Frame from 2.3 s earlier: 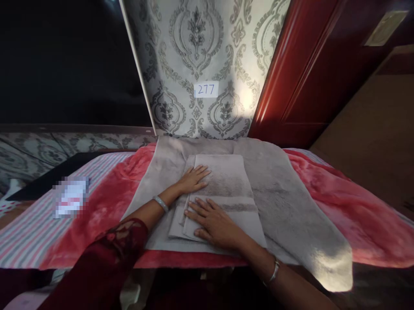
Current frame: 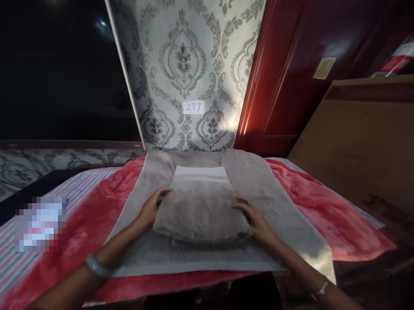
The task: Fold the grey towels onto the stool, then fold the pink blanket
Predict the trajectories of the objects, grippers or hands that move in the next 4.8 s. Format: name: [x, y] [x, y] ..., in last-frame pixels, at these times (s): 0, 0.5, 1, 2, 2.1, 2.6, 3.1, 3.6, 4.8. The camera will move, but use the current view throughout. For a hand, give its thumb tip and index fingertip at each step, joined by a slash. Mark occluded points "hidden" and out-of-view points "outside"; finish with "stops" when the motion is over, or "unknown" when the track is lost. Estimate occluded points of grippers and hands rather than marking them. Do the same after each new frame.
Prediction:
left hand: [172, 202]/[170, 192] [174, 215]/[173, 208] [176, 221]/[175, 218] [167, 212]/[163, 205] [167, 211]/[162, 197] [180, 205]/[183, 196] [193, 183]/[189, 176] [189, 181]/[183, 175] [184, 178]/[178, 173]
right hand: [238, 215]/[234, 205] [240, 213]/[237, 204] [238, 221]/[237, 201] [232, 213]/[226, 200] [217, 219]/[210, 202] [209, 205]/[202, 192] [210, 185]/[211, 177] [211, 185]/[212, 177] [207, 180]/[208, 174]

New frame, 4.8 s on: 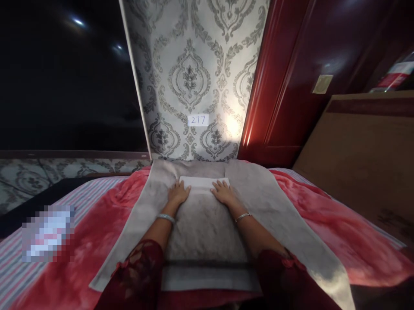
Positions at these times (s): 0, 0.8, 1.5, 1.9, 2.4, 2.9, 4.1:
grey towel with pale border: [204, 220] [204, 220] [209, 218] [209, 218] [209, 217] [212, 216] [207, 218]
left hand: [188, 186]/[183, 182] [193, 232]/[193, 213] [164, 247]/[164, 243] [181, 254]/[176, 250] [170, 241]/[170, 235] [181, 236]/[179, 220] [202, 264]/[207, 239]
right hand: [212, 189]/[212, 183] [223, 231]/[221, 214] [252, 240]/[253, 222] [255, 249]/[251, 244] [252, 246]/[249, 246] [258, 242]/[254, 225] [258, 246]/[256, 229]

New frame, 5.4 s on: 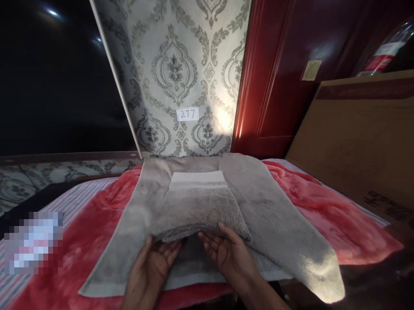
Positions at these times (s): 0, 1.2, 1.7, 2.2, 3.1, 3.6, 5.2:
grey towel with pale border: [198, 206] [206, 222] [204, 218] [201, 220] [201, 220] [201, 220] [200, 214]
left hand: [156, 233]/[159, 223] [166, 213]/[176, 211] [176, 195]/[177, 195] [200, 199]/[196, 188] [199, 199]/[195, 189] [196, 195]/[192, 185] [166, 215]/[166, 202]
right hand: [217, 224]/[212, 227] [239, 196]/[233, 192] unknown

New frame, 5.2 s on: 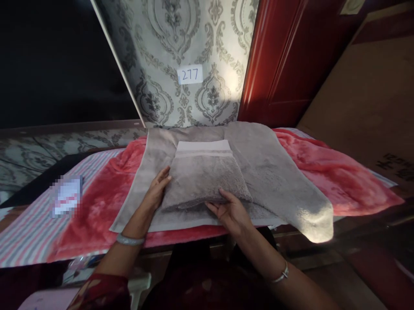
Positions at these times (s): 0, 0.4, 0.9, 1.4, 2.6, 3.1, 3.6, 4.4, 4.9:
grey towel with pale border: [204, 176] [203, 171] [201, 176] [201, 179] [201, 155] [328, 169] hidden hidden hidden
left hand: [171, 176]/[171, 166] [164, 172]/[173, 172] [173, 161]/[180, 159] [178, 160]/[181, 159] unknown
right hand: [217, 189]/[215, 184] [216, 183]/[220, 181] [251, 181]/[246, 177] [227, 157]/[226, 156] [226, 150]/[227, 148] outside unknown

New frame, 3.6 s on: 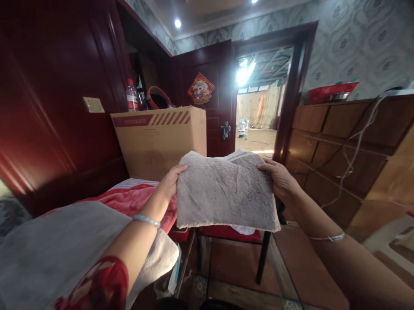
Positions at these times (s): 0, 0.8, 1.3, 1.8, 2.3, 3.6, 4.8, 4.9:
grey towel with pale border: [226, 191] [237, 195] [237, 194] [237, 194] [234, 199] hidden hidden hidden
large grey towel: [55, 254] [55, 254] [55, 254] [55, 254] [55, 254] [55, 254] outside outside
left hand: [190, 168]/[193, 167] [202, 171]/[207, 172] [225, 194]/[221, 174] [216, 196]/[221, 174] [140, 246]/[150, 220] outside outside outside
right hand: [256, 169]/[251, 162] [256, 179]/[255, 171] [246, 194]/[243, 173] [247, 193]/[244, 174] [253, 194]/[244, 175] outside [64, 232]/[56, 217] [64, 227]/[61, 221]

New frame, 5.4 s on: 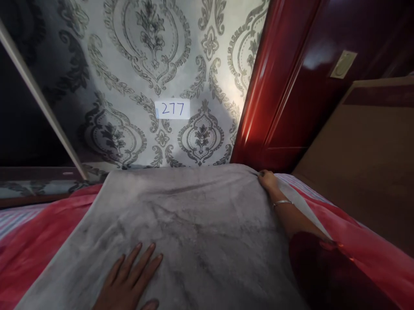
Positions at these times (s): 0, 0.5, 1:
large grey towel: [188, 245] [185, 264] [189, 277]
right hand: [261, 174]/[259, 171] [263, 200]/[257, 190] outside/[347, 287]

